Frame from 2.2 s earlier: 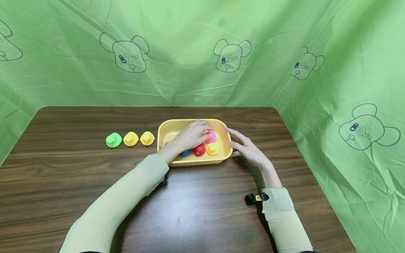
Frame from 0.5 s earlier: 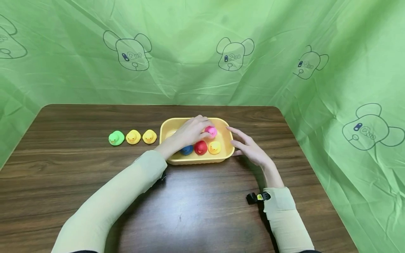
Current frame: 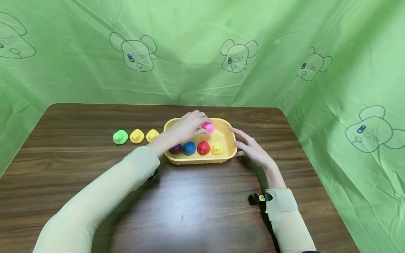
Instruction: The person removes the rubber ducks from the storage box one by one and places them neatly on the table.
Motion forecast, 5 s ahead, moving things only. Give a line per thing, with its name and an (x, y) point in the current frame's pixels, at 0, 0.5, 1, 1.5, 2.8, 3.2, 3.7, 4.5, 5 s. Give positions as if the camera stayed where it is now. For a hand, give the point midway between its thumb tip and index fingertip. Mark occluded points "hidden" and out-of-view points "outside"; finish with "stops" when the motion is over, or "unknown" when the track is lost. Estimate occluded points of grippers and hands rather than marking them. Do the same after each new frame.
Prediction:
pink rubber duck: (208, 128) (194, 124) (175, 116) (150, 116) (108, 125) (103, 131) (104, 135) stops
left hand: (209, 129) (194, 125) (174, 118) (147, 117) (103, 125) (98, 131) (99, 134) stops

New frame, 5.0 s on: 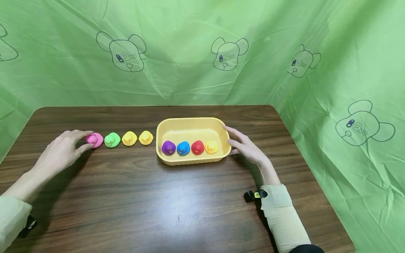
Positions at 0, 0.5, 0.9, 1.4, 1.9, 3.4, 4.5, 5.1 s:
left hand: (89, 140) (98, 129) (118, 126) (145, 132) (157, 136) (169, 147) (169, 148) (171, 144)

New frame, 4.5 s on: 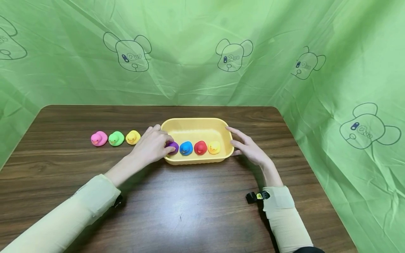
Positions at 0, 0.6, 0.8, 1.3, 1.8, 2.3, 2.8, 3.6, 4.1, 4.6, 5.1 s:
purple rubber duck: (173, 148) (175, 145) (175, 144) (172, 141) (165, 139) (155, 139) (149, 141) (149, 150) (149, 152) stops
left hand: (172, 148) (174, 144) (173, 144) (170, 141) (162, 139) (151, 140) (145, 142) (144, 151) (145, 153) stops

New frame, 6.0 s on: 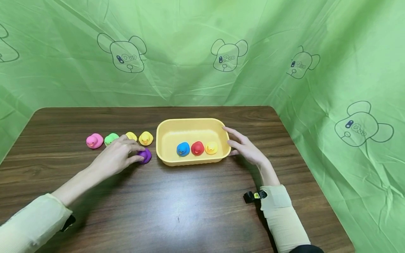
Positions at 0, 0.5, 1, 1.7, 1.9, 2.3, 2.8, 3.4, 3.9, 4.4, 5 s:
left hand: (142, 156) (141, 146) (151, 138) (172, 138) (177, 140) (184, 142) (186, 145) (185, 148) stops

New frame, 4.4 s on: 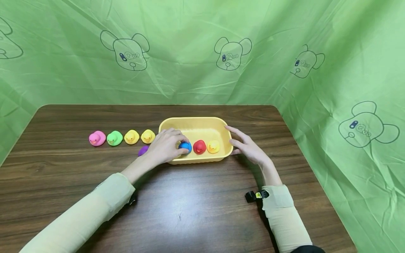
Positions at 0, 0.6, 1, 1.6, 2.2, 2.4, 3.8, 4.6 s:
blue rubber duck: (185, 148) (185, 146) (182, 144) (173, 141) (156, 140) (152, 142) (130, 150) (130, 153)
left hand: (187, 149) (187, 147) (183, 145) (174, 141) (157, 142) (152, 142) (129, 150) (128, 154)

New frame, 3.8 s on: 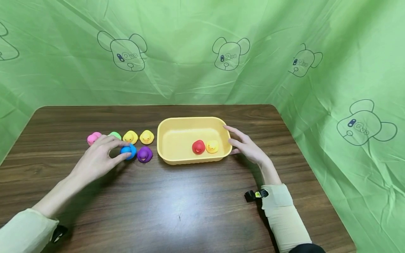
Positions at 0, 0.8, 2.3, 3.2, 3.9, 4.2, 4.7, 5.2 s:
left hand: (128, 151) (127, 155) (143, 140) (185, 140) (197, 139) (198, 142) (199, 146) (200, 149)

